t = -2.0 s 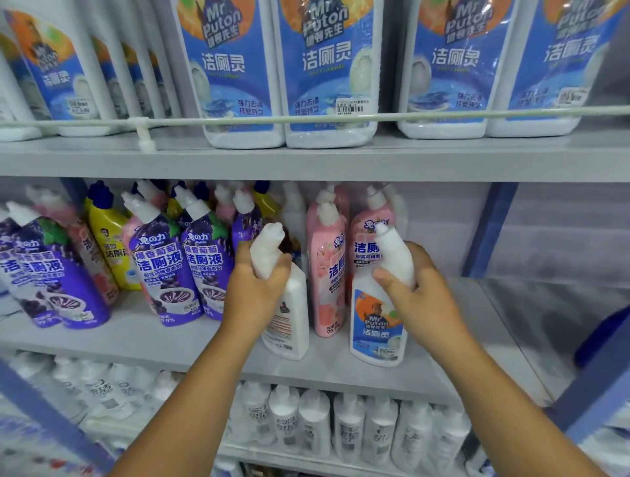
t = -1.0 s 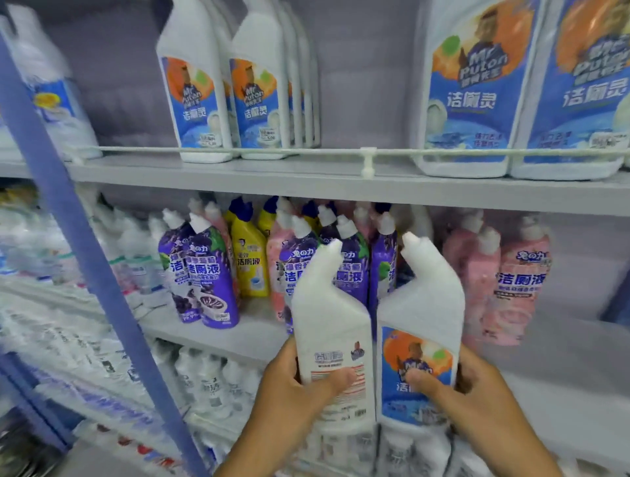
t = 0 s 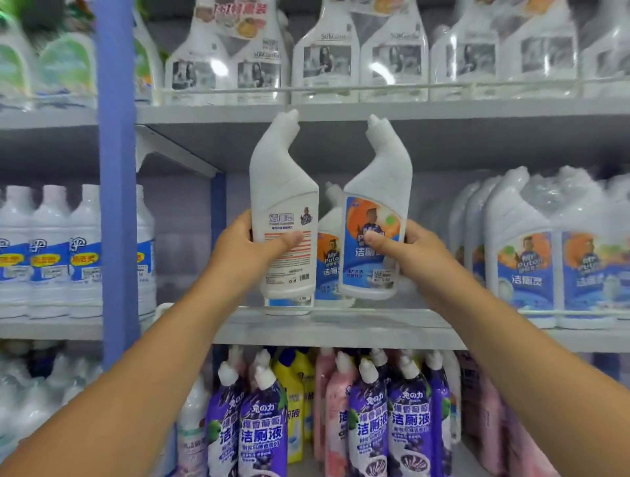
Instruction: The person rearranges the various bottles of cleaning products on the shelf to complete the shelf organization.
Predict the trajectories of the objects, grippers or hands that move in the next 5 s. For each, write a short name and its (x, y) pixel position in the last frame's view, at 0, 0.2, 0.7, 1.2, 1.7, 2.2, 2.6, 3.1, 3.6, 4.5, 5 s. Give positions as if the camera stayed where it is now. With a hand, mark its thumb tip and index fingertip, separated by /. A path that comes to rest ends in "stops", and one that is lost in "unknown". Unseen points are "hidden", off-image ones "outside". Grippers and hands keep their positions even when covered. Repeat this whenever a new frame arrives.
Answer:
white angled-neck toilet cleaner bottle: (285, 211) (283, 230) (281, 204) (331, 198) (344, 230) (294, 235) (285, 246) (287, 250) (288, 246) hidden hidden
white angled-neck toilet cleaner bottle: (375, 214) (356, 231) (342, 247) (349, 279) (345, 263) (342, 249) (339, 248) (338, 249) (338, 245) hidden hidden
pink toilet cleaner bottle: (535, 418) (535, 418) (535, 418) (535, 418) (535, 418) (535, 418) (535, 418) (535, 418) (535, 418) (535, 418) (577, 416)
pink toilet cleaner bottle: (501, 379) (501, 379) (501, 379) (501, 379) (501, 379) (501, 379) (501, 379) (501, 379) (501, 379) (501, 379) (514, 398)
left hand: (299, 235)/(284, 218) (297, 245)/(282, 231) (301, 222)/(280, 204) (332, 229)/(317, 220) (348, 232)/(335, 216) (295, 233)/(286, 222) (283, 247)/(274, 235) (281, 263)/(269, 257) (279, 274)/(253, 253) (509, 444)/(493, 428) (508, 412)/(487, 397)
right hand: (365, 235)/(367, 227) (349, 245)/(351, 240) (333, 260)/(332, 260) (298, 207)/(335, 185) (344, 200)/(338, 200) (338, 238)/(356, 231) (342, 252)/(351, 251) (342, 258)/(347, 259) (379, 266)/(383, 252) (525, 448)/(532, 419) (558, 436)/(564, 417)

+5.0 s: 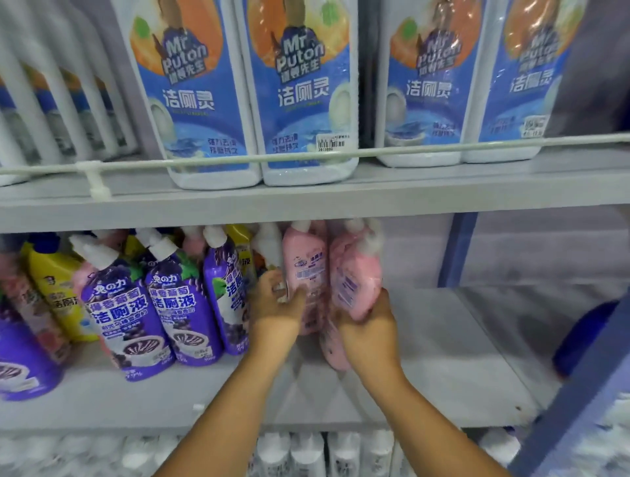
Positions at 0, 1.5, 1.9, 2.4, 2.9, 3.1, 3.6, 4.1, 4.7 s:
white angled-neck toilet cleaner bottle: (268, 254) (268, 254) (269, 255) (278, 261) (287, 289) (285, 311) (290, 332) (262, 362) outside
white angled-neck toilet cleaner bottle: hidden (361, 260) (361, 260) (357, 265) (334, 273) (356, 310) (366, 314) (349, 333) (145, 337)
pink toilet cleaner bottle: (356, 290) (457, 271) stops
pink toilet cleaner bottle: (346, 241) (400, 270) (406, 268) stops
pink toilet cleaner bottle: (305, 273) (174, 318) stops
left hand: (302, 287)/(287, 273) (237, 330)/(215, 321) (298, 272)/(277, 268) (293, 252)/(260, 234) (306, 284)/(266, 258) (315, 302)/(263, 280) (304, 361)/(289, 337) (273, 398)/(258, 370) outside
right hand: (338, 309)/(353, 289) (372, 290)/(409, 271) (375, 288)/(423, 270) (368, 238)/(355, 238) (341, 235)/(341, 221) (357, 260)/(354, 241) (359, 353)/(363, 328) (341, 374)/(345, 350) outside/(95, 379)

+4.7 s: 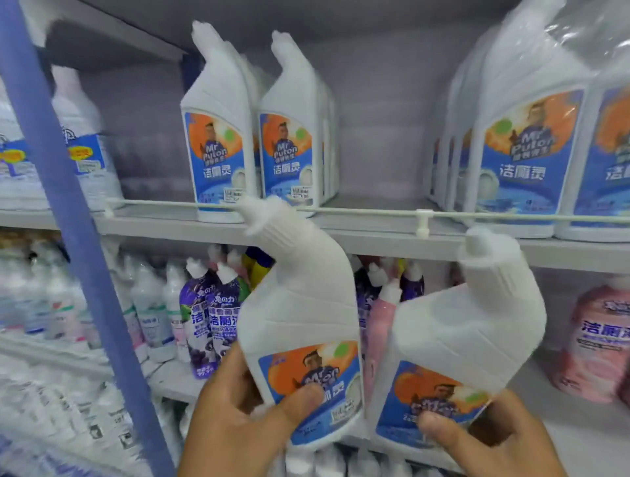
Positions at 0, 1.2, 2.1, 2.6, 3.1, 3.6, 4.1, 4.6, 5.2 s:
white angled-neck toilet cleaner bottle: (219, 133) (219, 133) (219, 133) (219, 133) (225, 143) (211, 176) stops
white angled-neck toilet cleaner bottle: (303, 329) (204, 80) (371, 115) (350, 138) (350, 137) (345, 183) stops
white angled-neck toilet cleaner bottle: (455, 349) (296, 136) (274, 139) (278, 140) (277, 181) stops
pink toilet cleaner bottle: (382, 329) (382, 329) (382, 329) (382, 329) (382, 329) (382, 329) (378, 346) (451, 336) (460, 313)
left hand: (322, 396)/(290, 336) (200, 105)/(211, 95) (272, 91)/(253, 56) (277, 112)/(255, 54) (201, 145)/(192, 130) (191, 233)/(182, 210) (314, 402)/(309, 390) (385, 403)/(385, 370) (351, 375)/(345, 366)
right hand: (409, 441)/(421, 376) (266, 160)/(273, 155) (370, 121)/(374, 119) (354, 134)/(360, 131) (341, 160)/(355, 149) (359, 207)/(379, 174) (359, 373)/(394, 342) (428, 367)/(456, 332) (448, 350)/(456, 338)

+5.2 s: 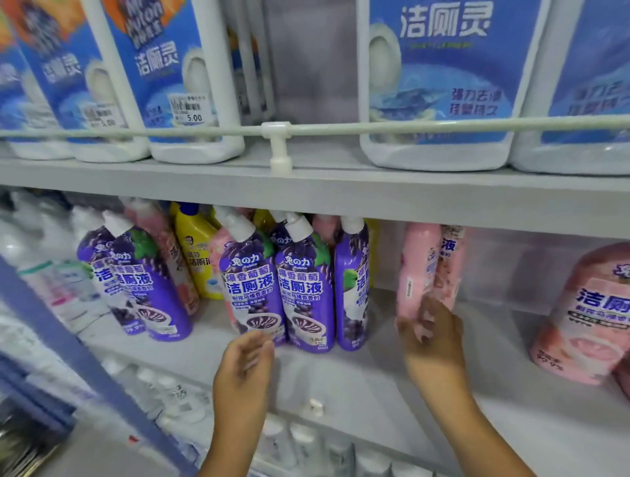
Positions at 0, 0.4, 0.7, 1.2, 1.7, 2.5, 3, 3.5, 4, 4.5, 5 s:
pink toilet cleaner bottle: (222, 261) (222, 261) (222, 261) (222, 261) (222, 261) (222, 261) (234, 253) (239, 275) (190, 312) (198, 309) (220, 311)
pink toilet cleaner bottle: hidden hidden hidden hidden hidden hidden (326, 224) (326, 224) (326, 224) (326, 224) (326, 281)
purple toilet cleaner bottle: (253, 283) (249, 283) (193, 294) (170, 275) (132, 246) stops
purple toilet cleaner bottle: (306, 287) (306, 287) (306, 287) (306, 287) (306, 287) (302, 284) (292, 288) (296, 292) (236, 270) (225, 259) (225, 259)
purple toilet cleaner bottle: (351, 285) (338, 279) (336, 280) (280, 303) (160, 301) (115, 292) (68, 283) stops
left hand: (274, 344)/(266, 334) (268, 312)/(246, 289) (227, 330)/(198, 317) (200, 318)/(181, 324) (209, 340)/(194, 295) (168, 326)/(146, 310) (229, 263)/(210, 229) (245, 275)/(219, 244) (199, 312)/(161, 269) (205, 317)/(178, 277) (218, 326)/(216, 288)
right hand: (399, 317)/(412, 303) (325, 322)/(350, 272) (347, 322)/(350, 295) (312, 353)/(317, 322) (218, 335)/(214, 305) (296, 300)/(322, 274) (293, 303)/(303, 283) (298, 306)/(312, 281) (234, 285)/(251, 272) (325, 225)/(335, 213) (301, 280)/(336, 238)

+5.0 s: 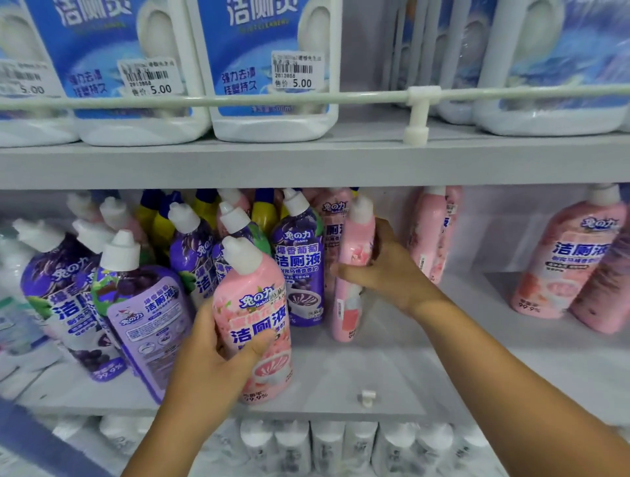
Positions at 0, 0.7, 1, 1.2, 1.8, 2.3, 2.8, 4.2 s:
pink toilet cleaner bottle: (605, 290) (605, 290) (605, 290) (605, 290) (605, 290) (617, 270) (589, 251) (555, 227)
pink toilet cleaner bottle: (569, 256) (569, 256) (569, 256) (569, 256) (569, 256) (569, 256) outside (536, 225)
pink toilet cleaner bottle: (254, 323) (399, 297) (395, 286) (359, 286) (353, 291) stops
pink toilet cleaner bottle: (352, 270) (553, 293) (538, 292) (528, 289) (478, 285) (452, 282) stops
left hand: (276, 337)/(250, 296) (433, 307)/(402, 270) (424, 300)/(406, 266) (396, 291)/(365, 267) (504, 315)/(451, 273) (517, 326)/(501, 306) (582, 288)/(526, 245) (513, 257)/(491, 231)
right hand: (333, 274)/(355, 226) (507, 288)/(579, 249) (506, 332)/(543, 293) (505, 333)/(533, 288) (504, 335)/(497, 308) (604, 290)/(621, 280) (582, 298)/(606, 268) (540, 252)/(568, 241)

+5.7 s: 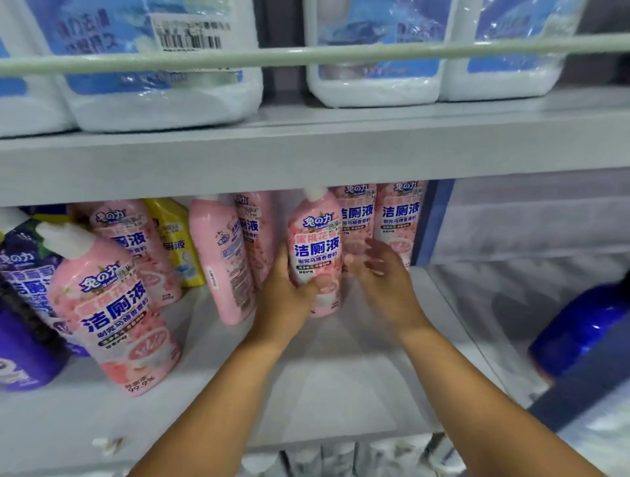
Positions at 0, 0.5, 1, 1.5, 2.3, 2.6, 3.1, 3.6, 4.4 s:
pink toilet cleaner bottle: (222, 258) (222, 258) (222, 258) (215, 251) (270, 264) (297, 259) (306, 249) (309, 244) (311, 237)
pink toilet cleaner bottle: (256, 231) (256, 231) (256, 231) (249, 236) (335, 252) (351, 249) (359, 247) (359, 242) (359, 234)
pink toilet cleaner bottle: (316, 254) (310, 234) (306, 235) (306, 235) (306, 235) hidden hidden hidden hidden
left hand: (326, 280)/(311, 245) (314, 253)/(296, 225) (298, 253)/(293, 246) (230, 264)/(204, 256) (291, 295)/(269, 242) (319, 304)/(288, 247) (328, 284)/(297, 249) (330, 275)/(293, 245) (144, 311)/(70, 301)
right hand: (348, 255)/(355, 243) (381, 247)/(404, 230) (385, 249)/(399, 244) (238, 236)/(259, 217) (342, 262)/(344, 230) (357, 258)/(360, 226) (356, 275)/(361, 240) (356, 267)/(368, 246) (355, 270)/(363, 247)

